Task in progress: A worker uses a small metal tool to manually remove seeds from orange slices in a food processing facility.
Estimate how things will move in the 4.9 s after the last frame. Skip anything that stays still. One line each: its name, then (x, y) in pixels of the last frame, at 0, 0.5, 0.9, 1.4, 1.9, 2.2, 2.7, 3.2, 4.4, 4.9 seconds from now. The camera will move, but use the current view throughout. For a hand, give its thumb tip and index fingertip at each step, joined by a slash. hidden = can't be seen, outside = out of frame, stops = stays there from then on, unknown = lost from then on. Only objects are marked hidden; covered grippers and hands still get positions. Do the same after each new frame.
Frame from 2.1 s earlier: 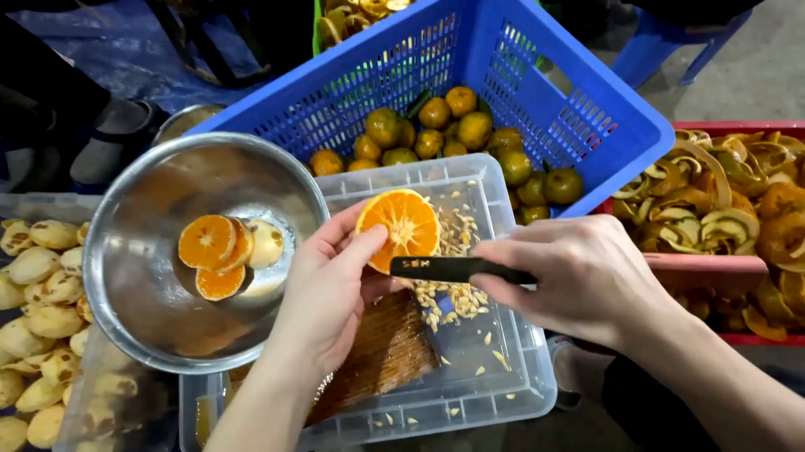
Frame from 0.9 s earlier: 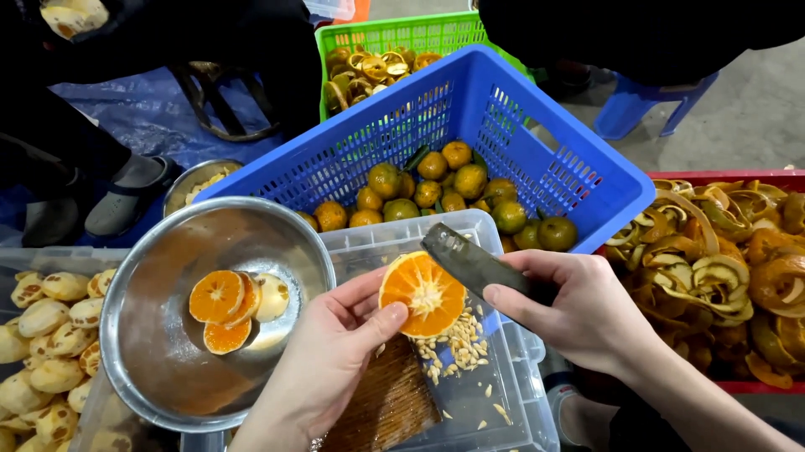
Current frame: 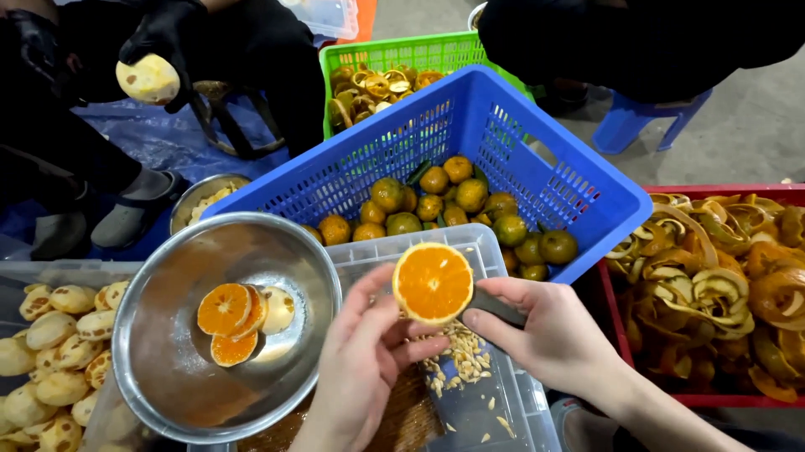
knife with dark blade and pink handle: (503, 310) (508, 303) (504, 297) (510, 296) (507, 308) (515, 294) (505, 341) (517, 294) (550, 310) (549, 311)
orange slice with thick pith: (433, 282) (415, 295) (412, 304) (406, 302) (407, 306) (402, 299) (406, 297) (411, 291) (417, 300) (428, 311)
left hand: (395, 297)/(403, 270) (402, 300)/(409, 288) (401, 308)/(400, 294) (399, 298)/(407, 282) (398, 301)/(410, 290) (390, 295)/(404, 284) (388, 290)/(409, 284) (401, 295)/(410, 274) (400, 318)/(393, 271) (407, 325)/(402, 274)
right hand: (467, 316)/(456, 305) (491, 307)/(484, 288) (502, 308)/(512, 294) (499, 298)/(489, 286) (492, 304)/(490, 292) (502, 296)/(492, 277) (495, 346)/(476, 334) (506, 304)/(498, 282) (539, 332)/(541, 289) (527, 322)/(534, 280)

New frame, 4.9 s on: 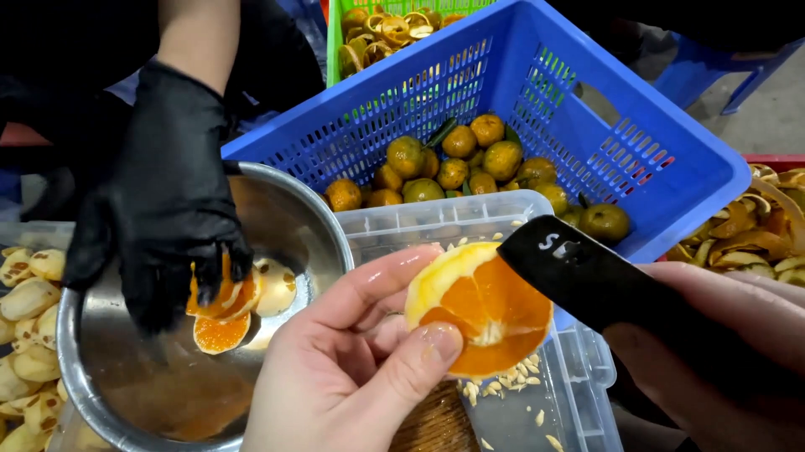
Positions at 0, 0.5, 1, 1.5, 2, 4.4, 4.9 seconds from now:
knife with dark blade and pink handle: (654, 314) (653, 323) (646, 333) (642, 322) (648, 315) hidden (495, 297)
orange slice with thick pith: (479, 310) (461, 313) (473, 323) (480, 314) (480, 308) (258, 267) (258, 267)
left hand: (447, 332)/(437, 252) (438, 322)/(431, 243) (432, 336)/(449, 272) (460, 349)/(449, 272) (458, 360)/(442, 268) (44, 364)/(58, 320) unknown
right hand: (616, 327)/(631, 267) (614, 340)/(632, 278) (603, 344)/(614, 282) (601, 333)/(616, 279) (613, 331)/(637, 269) unknown

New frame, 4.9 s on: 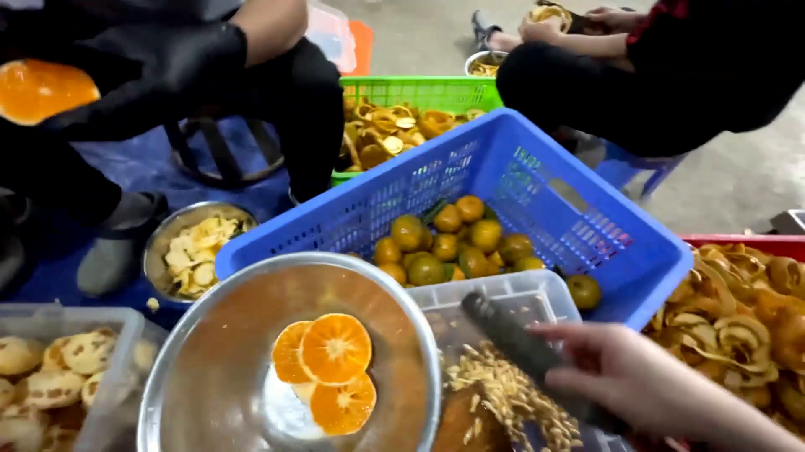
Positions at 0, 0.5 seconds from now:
knife with dark blade and pink handle: (547, 364) (548, 402)
right hand: (544, 385)/(521, 342) (563, 425)/(544, 370)

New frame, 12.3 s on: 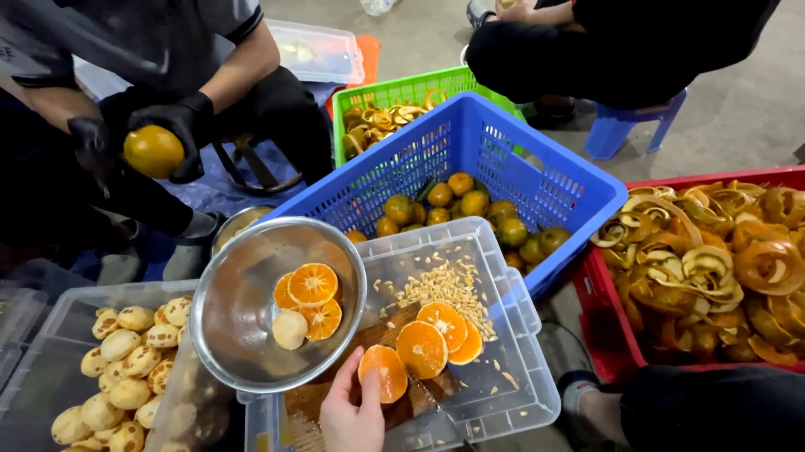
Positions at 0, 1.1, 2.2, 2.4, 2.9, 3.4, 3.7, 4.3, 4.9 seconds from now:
knife with dark blade and pink handle: hidden (527, 356) (482, 279) (476, 280) (475, 281) (480, 271) (492, 298) (495, 306) (491, 310)
orange slice: (382, 373) (333, 401) (432, 326) (440, 321) (442, 329) (414, 327) (417, 326) (423, 320) (425, 321)
left hand: (372, 368)/(360, 352) (417, 335)/(432, 313) (426, 333)/(419, 309) (430, 331)/(427, 310) (428, 340)/(429, 313) (419, 327)/(409, 315) (422, 325)/(406, 307) (420, 316)/(406, 312) (418, 314)/(409, 310)

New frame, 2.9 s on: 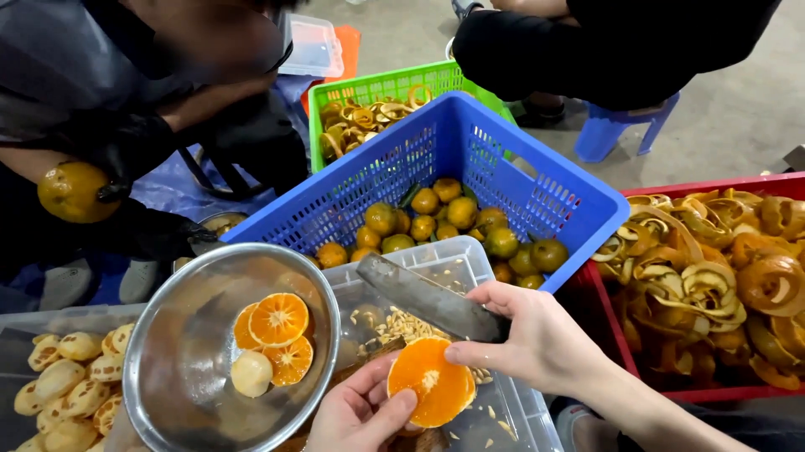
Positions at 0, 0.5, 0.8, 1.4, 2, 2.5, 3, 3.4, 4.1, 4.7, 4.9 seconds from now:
knife with dark blade and pink handle: (468, 320) (474, 311) (488, 342) (491, 350) (487, 355) (472, 363) (486, 344) (485, 345) (513, 304) stops
orange slice: (430, 380) (397, 376) (400, 373) (407, 366) (410, 364) (413, 365) (411, 365) (411, 367) (258, 356) (237, 388) (237, 388)
orange slice: (412, 419) (412, 419) (412, 419) (412, 419) (412, 419) (412, 419) (412, 419) (412, 419) (412, 419) (429, 392) (397, 400)
left hand: (414, 392)/(414, 352) (402, 374)/(391, 354) (406, 371)/(388, 344) (403, 361)/(388, 353) (401, 357)/(392, 348) (400, 356)/(397, 342) (400, 354)/(395, 345) (400, 357)/(397, 346) (276, 346)/(273, 328) (434, 406)/(428, 364) (416, 423)/(407, 384)
right hand: (450, 353)/(462, 309) (470, 324)/(464, 327) (477, 356)/(467, 338) (473, 360)/(496, 349) (465, 366)/(489, 381) (452, 368)/(465, 391) (467, 346)/(502, 350) (467, 347)/(500, 348) (491, 314)/(503, 293) (487, 310)/(498, 292) (487, 311)/(495, 303)

